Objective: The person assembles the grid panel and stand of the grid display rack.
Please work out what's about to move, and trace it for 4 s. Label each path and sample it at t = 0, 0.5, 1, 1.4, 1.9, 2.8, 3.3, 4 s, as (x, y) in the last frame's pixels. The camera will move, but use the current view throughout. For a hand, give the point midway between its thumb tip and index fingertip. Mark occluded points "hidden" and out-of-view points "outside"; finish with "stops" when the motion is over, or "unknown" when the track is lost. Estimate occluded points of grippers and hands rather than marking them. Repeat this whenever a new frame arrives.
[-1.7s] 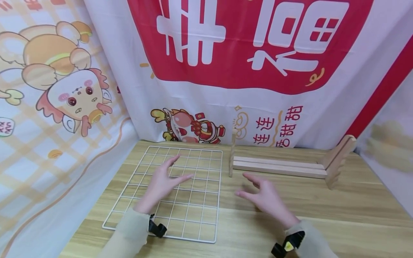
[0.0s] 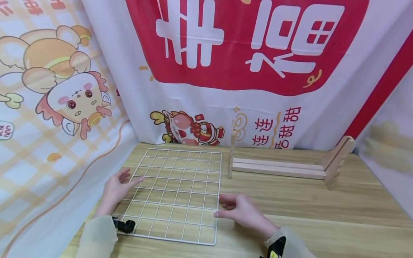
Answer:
white wire grid panel: (172, 188) (172, 188) (172, 188) (172, 188) (171, 185) (174, 179) (176, 175) (176, 165)
left hand: (133, 172) (132, 177) (131, 178) (131, 178) (130, 177) (125, 172) (124, 166) (121, 157)
right hand: (213, 203) (215, 203) (218, 200) (216, 200) (213, 195) (218, 191) (222, 188) (225, 180)

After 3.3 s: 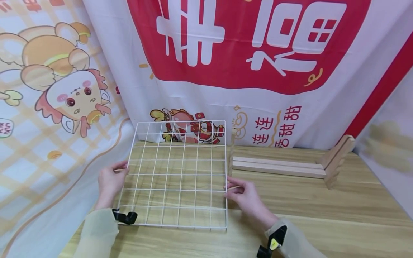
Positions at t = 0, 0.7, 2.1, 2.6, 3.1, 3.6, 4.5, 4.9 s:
white wire grid panel: (176, 173) (176, 163) (178, 152) (178, 152) (178, 152) (178, 153) (181, 148) (181, 148)
left hand: (125, 163) (122, 154) (117, 145) (120, 148) (122, 149) (121, 150) (139, 136) (149, 129)
right hand: (222, 186) (225, 178) (226, 172) (226, 172) (226, 160) (227, 152) stops

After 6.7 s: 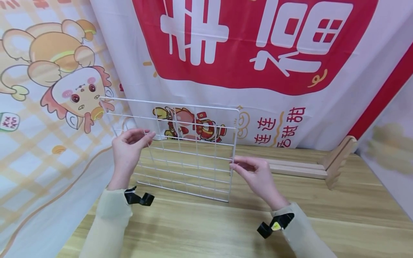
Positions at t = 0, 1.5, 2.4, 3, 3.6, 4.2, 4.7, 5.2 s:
right hand: (229, 163) (270, 161) (308, 159) (329, 162) (345, 160) (346, 143) (337, 144) (338, 151)

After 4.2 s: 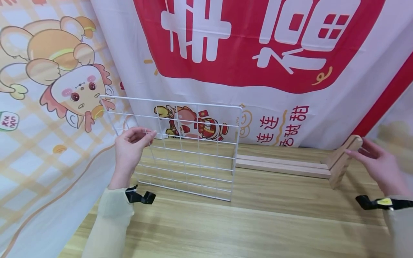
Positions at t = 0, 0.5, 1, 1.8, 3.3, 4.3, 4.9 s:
wooden rack stand: (284, 165) (284, 165) (282, 168) (276, 170) (258, 173) (242, 175) (237, 175)
right hand: (351, 142) (342, 143) (342, 151) (336, 152) (317, 149) (298, 152) (292, 152)

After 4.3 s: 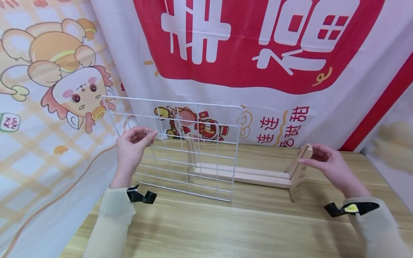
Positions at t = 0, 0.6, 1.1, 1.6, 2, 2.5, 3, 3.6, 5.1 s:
white wire grid panel: (177, 155) (177, 155) (177, 156) (187, 159) (189, 158) (203, 157) (211, 152) (226, 138) (250, 97)
left hand: (150, 131) (150, 131) (150, 131) (157, 133) (158, 133) (173, 132) (185, 125) (198, 107) (219, 64)
right hand: (298, 153) (293, 153) (290, 157) (289, 156) (289, 155) (289, 155) (290, 155) (291, 156) (290, 159)

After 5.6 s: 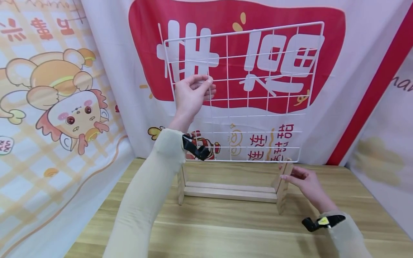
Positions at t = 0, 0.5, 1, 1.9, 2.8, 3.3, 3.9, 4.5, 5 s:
white wire grid panel: (237, 105) (232, 105) (230, 105) (233, 110) (231, 113) (232, 115) (232, 117) stops
left hand: (208, 78) (203, 75) (201, 76) (204, 81) (203, 86) (203, 89) (204, 92) (201, 95) (201, 95)

